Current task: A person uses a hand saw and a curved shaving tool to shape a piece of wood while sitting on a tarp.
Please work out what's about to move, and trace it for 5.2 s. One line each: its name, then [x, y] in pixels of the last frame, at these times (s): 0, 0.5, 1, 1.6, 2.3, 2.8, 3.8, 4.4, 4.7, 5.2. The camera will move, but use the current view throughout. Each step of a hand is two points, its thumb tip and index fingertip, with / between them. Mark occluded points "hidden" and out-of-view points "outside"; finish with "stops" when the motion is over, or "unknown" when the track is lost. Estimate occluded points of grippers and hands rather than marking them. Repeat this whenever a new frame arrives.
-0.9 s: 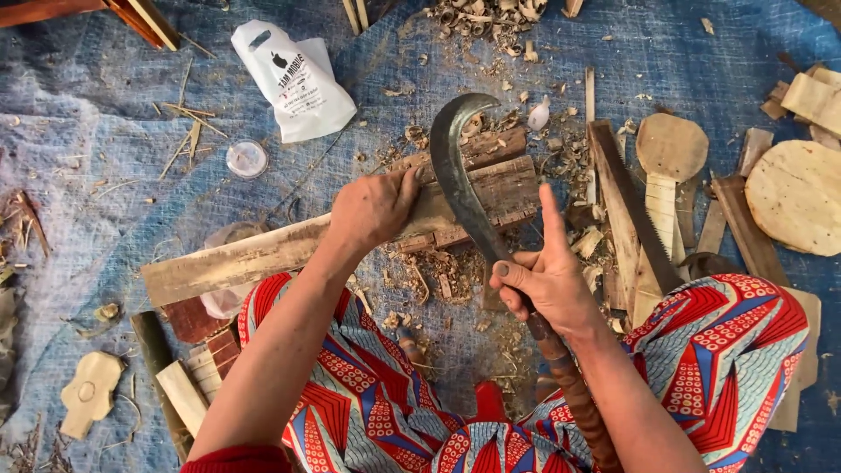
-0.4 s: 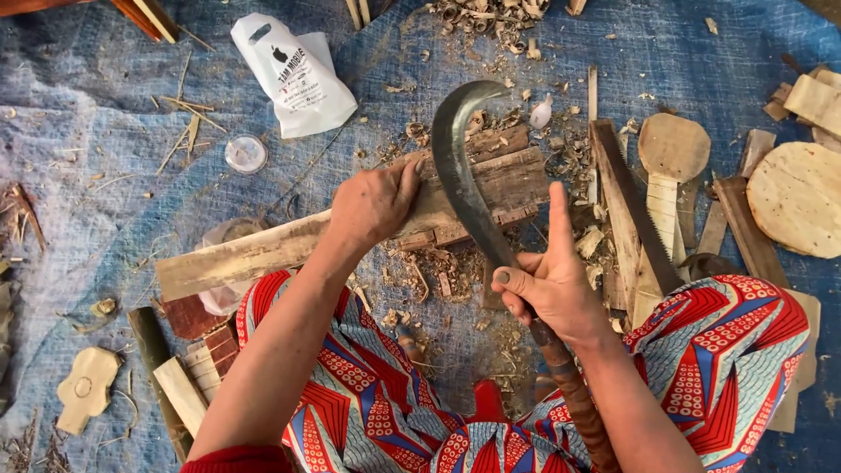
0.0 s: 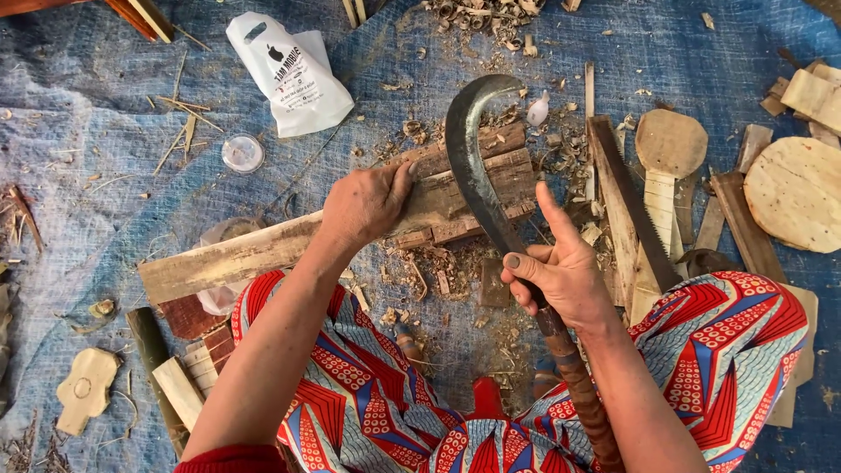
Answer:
long wooden plank: [339, 231] [353, 220] [333, 234] [343, 230] [323, 238] [340, 236] [350, 229] [349, 230] [344, 231] [341, 235]
curved billhook knife with wooden handle: [520, 260] [570, 250] [567, 255] [530, 260] [556, 260] [527, 262] [543, 257] [643, 260] [532, 264] [548, 260]
left hand: [409, 164]/[399, 202] [403, 162]/[396, 199] [412, 168]/[398, 199] [413, 168]/[402, 197] [419, 176]/[407, 198] [418, 167]/[407, 198] [417, 174]/[415, 180] [414, 175]/[408, 195] [424, 168]/[408, 196] [425, 169]/[410, 203]
right hand: [511, 258]/[542, 186] [559, 246]/[577, 184] [559, 241]/[565, 192] [522, 260]/[549, 188] [549, 250]/[562, 193] [522, 258]/[555, 188] [538, 251]/[551, 190] [623, 227]/[634, 170] [527, 260]/[553, 190] [540, 256]/[551, 196]

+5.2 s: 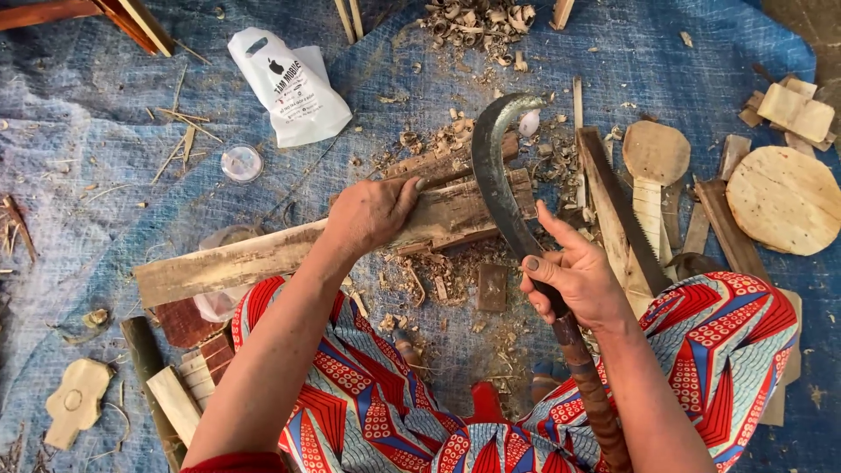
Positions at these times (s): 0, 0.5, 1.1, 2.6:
long wooden plank: [336, 242] [331, 244] [335, 244] [345, 217]
curved billhook knife with wooden handle: [536, 265] [571, 263] [522, 275] [433, 341]
left hand: [419, 179]/[403, 212] [419, 188]/[404, 220] [424, 187]/[404, 211] [404, 170]/[390, 204]
right hand: [528, 261]/[537, 205] [561, 251]/[561, 208] [519, 264]/[537, 206] [430, 349]/[424, 345]

